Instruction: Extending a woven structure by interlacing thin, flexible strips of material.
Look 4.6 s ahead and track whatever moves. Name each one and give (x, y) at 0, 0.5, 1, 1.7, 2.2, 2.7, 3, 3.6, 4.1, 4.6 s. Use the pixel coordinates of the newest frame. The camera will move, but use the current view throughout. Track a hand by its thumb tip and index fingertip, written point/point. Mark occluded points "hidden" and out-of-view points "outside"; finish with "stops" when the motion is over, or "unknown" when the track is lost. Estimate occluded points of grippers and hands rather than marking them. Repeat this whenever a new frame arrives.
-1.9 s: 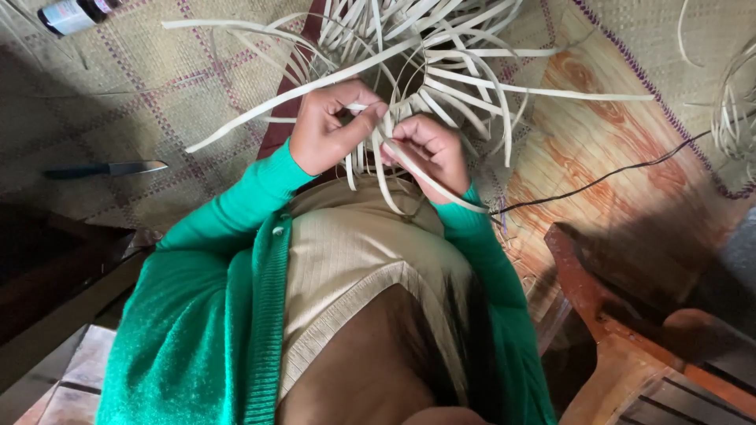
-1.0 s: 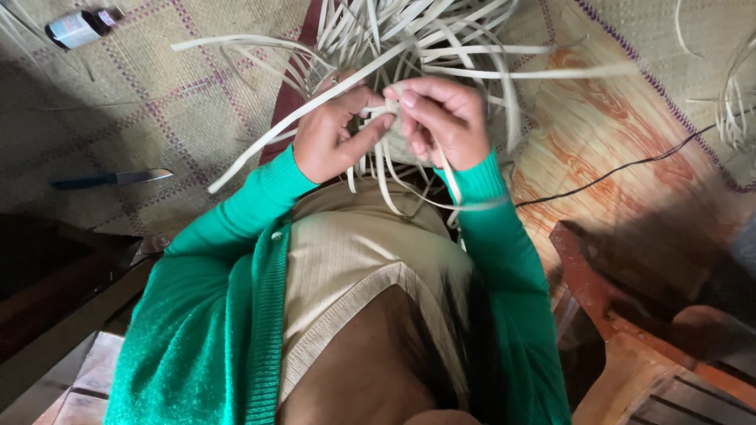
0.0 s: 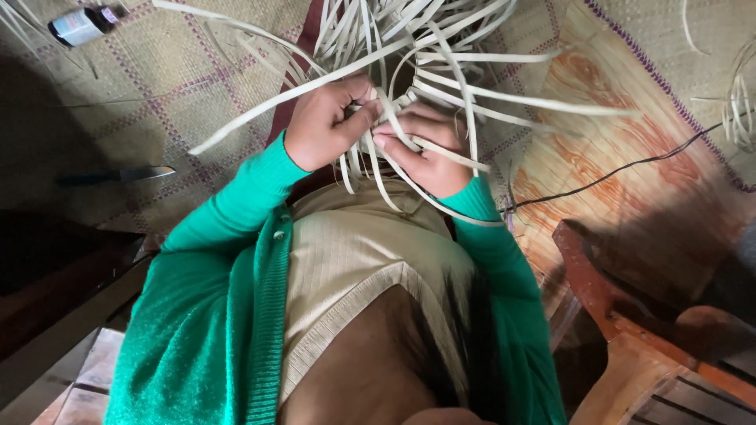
partly woven basket with loose pale strips: (396, 92) (397, 96) (402, 95) (403, 92) (398, 93) (404, 95) (407, 95) (422, 97) (418, 93) (414, 91)
left hand: (375, 106)/(366, 117) (384, 97)/(373, 116) (391, 99)/(378, 105) (391, 101)/(399, 100) (386, 96)/(358, 111) (390, 90)/(361, 111) (388, 94)/(363, 113) (402, 97)/(379, 115) (402, 82)/(392, 94) (414, 76)/(373, 99)
right hand: (378, 134)/(380, 134) (383, 128)/(399, 126) (409, 94)/(390, 84) (401, 85)/(405, 91) (399, 137)/(402, 132) (403, 121)/(403, 132) (413, 121)/(402, 122) (474, 63)/(473, 49) (518, 84)/outside (428, 106)/(439, 90)

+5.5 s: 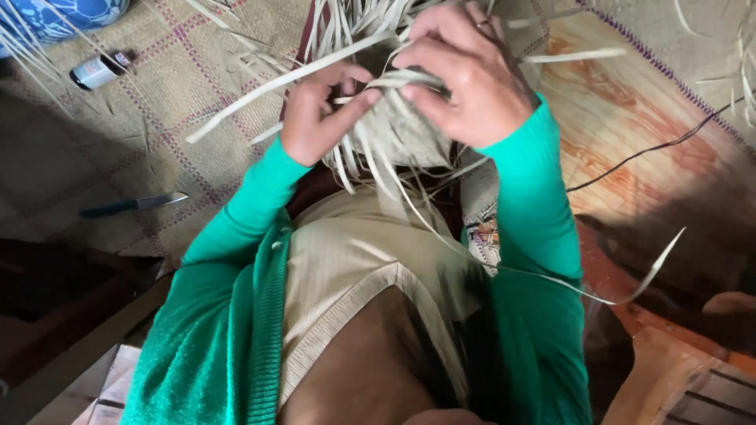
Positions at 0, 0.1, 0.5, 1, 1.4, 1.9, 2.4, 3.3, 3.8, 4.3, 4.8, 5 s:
left hand: (374, 94)/(367, 80) (360, 98)/(343, 74) (398, 151)/(393, 147) (368, 106)/(381, 73) (309, 85)/(320, 68) (367, 114)/(387, 104) (378, 93)/(377, 88) (352, 96)/(342, 100) (353, 92)/(352, 104) (361, 111)/(354, 118) (349, 108)/(348, 121) (346, 105)/(345, 120)
right hand: (410, 90)/(405, 64) (422, 92)/(402, 64) (406, 70)/(406, 64) (396, 73)/(408, 67) (393, 79)/(408, 68) (389, 74)/(406, 65) (392, 87)/(405, 81) (406, 91)/(412, 69) (435, 187)/(435, 184) (439, 142)/(425, 122) (426, 93)/(412, 80) (415, 125)/(412, 108)

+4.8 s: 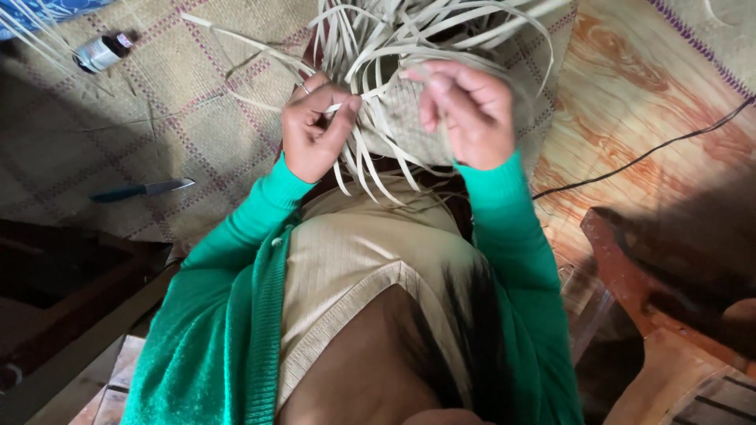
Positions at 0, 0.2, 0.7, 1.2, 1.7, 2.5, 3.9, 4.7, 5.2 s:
partly woven basket with loose pale strips: (396, 92) (394, 90) (493, 69) (442, 51) (434, 61) (435, 70) (439, 78) (440, 73) (444, 72)
left hand: (355, 97)/(354, 111) (352, 94)/(351, 110) (531, 92)/(519, 79) (407, 44)/(394, 66) (392, 60)/(391, 65) (414, 92)/(411, 96) (415, 91)/(411, 101) (411, 91)/(411, 97) (425, 98)/(420, 100)
right hand: (439, 83)/(423, 69) (426, 116)/(424, 97) (448, 148)/(533, 103) (443, 110)/(484, 76) (451, 111)/(473, 85) (451, 102)/(437, 84) (482, 104)/(470, 108) (489, 79)/(474, 67) (445, 81)/(439, 76)

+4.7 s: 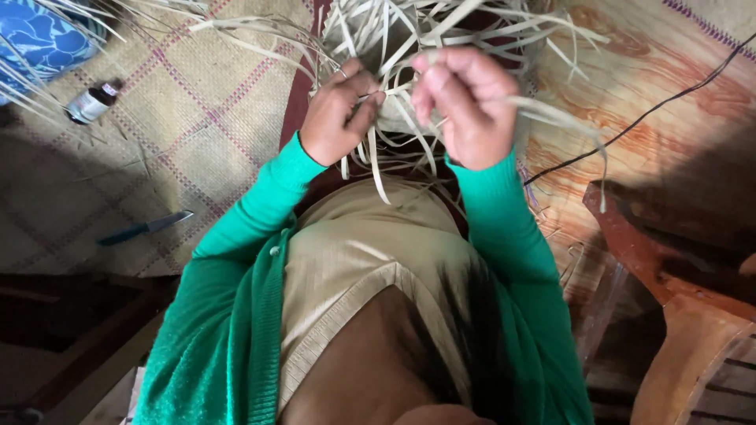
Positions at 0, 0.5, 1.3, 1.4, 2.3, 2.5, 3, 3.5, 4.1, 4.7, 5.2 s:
left hand: (372, 97)/(373, 103) (383, 101)/(381, 104) (370, 86)/(369, 93) (368, 83)/(361, 99) (381, 95)/(373, 102) (391, 96)/(376, 98) (388, 96)/(392, 93) (387, 87)/(373, 98) (390, 90)/(385, 88) (397, 89)/(376, 110) (403, 98)/(381, 101)
right hand: (434, 74)/(419, 64) (402, 82)/(395, 78) (385, 114)/(394, 107) (379, 125)/(384, 117) (405, 100)/(395, 95) (405, 82)/(394, 75) (397, 80)/(395, 72) (388, 145)/(390, 144) (399, 123)/(402, 110) (406, 116)/(403, 118) (430, 70)/(422, 56)

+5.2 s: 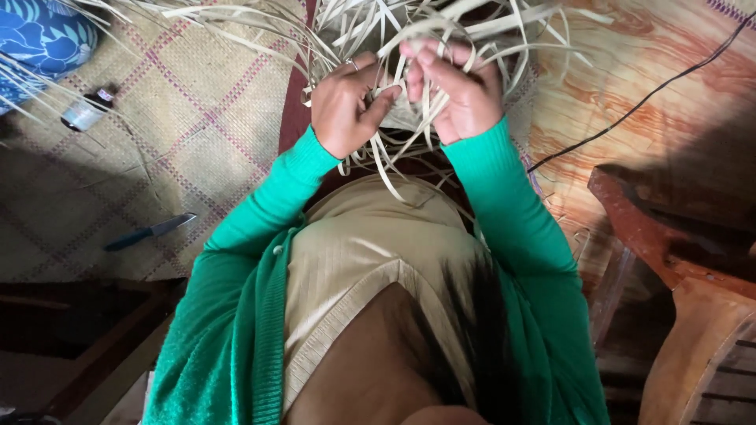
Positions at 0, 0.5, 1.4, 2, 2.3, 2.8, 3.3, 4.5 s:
partly woven basket with loose pale strips: (392, 78) (391, 76) (398, 75) (409, 73) (404, 70) (413, 73) (392, 76) (382, 80)
left hand: (397, 88)/(374, 92) (390, 85)/(382, 94) (387, 80)/(386, 70) (385, 74)/(399, 70) (388, 72)/(384, 76) (401, 70)/(392, 79) (374, 76)/(373, 76) (347, 89)/(350, 90)
right hand: (423, 57)/(413, 43) (397, 101)/(404, 100) (445, 121)/(435, 137) (408, 208)/(408, 181) (417, 96)/(428, 73) (344, 162)/(341, 166) (415, 85)/(415, 63) (384, 72)/(394, 69)

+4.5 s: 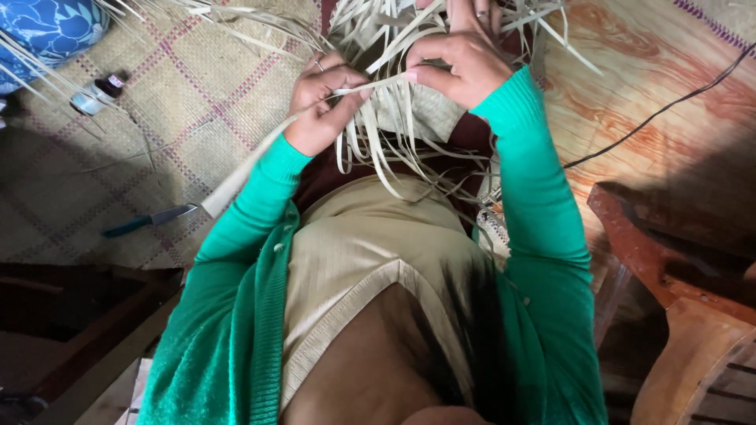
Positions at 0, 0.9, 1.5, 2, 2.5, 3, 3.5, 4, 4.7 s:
partly woven basket with loose pale strips: (402, 83) (405, 85) (404, 86) (415, 85) (401, 81) (390, 80) (384, 82) (392, 83) (396, 80)
left hand: (367, 89)/(369, 90) (376, 84)/(374, 63) (372, 86)/(364, 77) (368, 86)/(371, 96) (359, 86)/(361, 99) (359, 91)/(365, 99) (360, 99)/(369, 100) (378, 104)/(378, 106) (367, 105)/(377, 106)
right hand: (403, 74)/(413, 72) (409, 69)/(420, 63) (404, 75)/(416, 73) (457, 48)/(448, 40) (411, 125)/(407, 123) (378, 116)/(400, 87) (374, 112)/(371, 107) (385, 107)/(387, 95) (388, 99)/(399, 89)

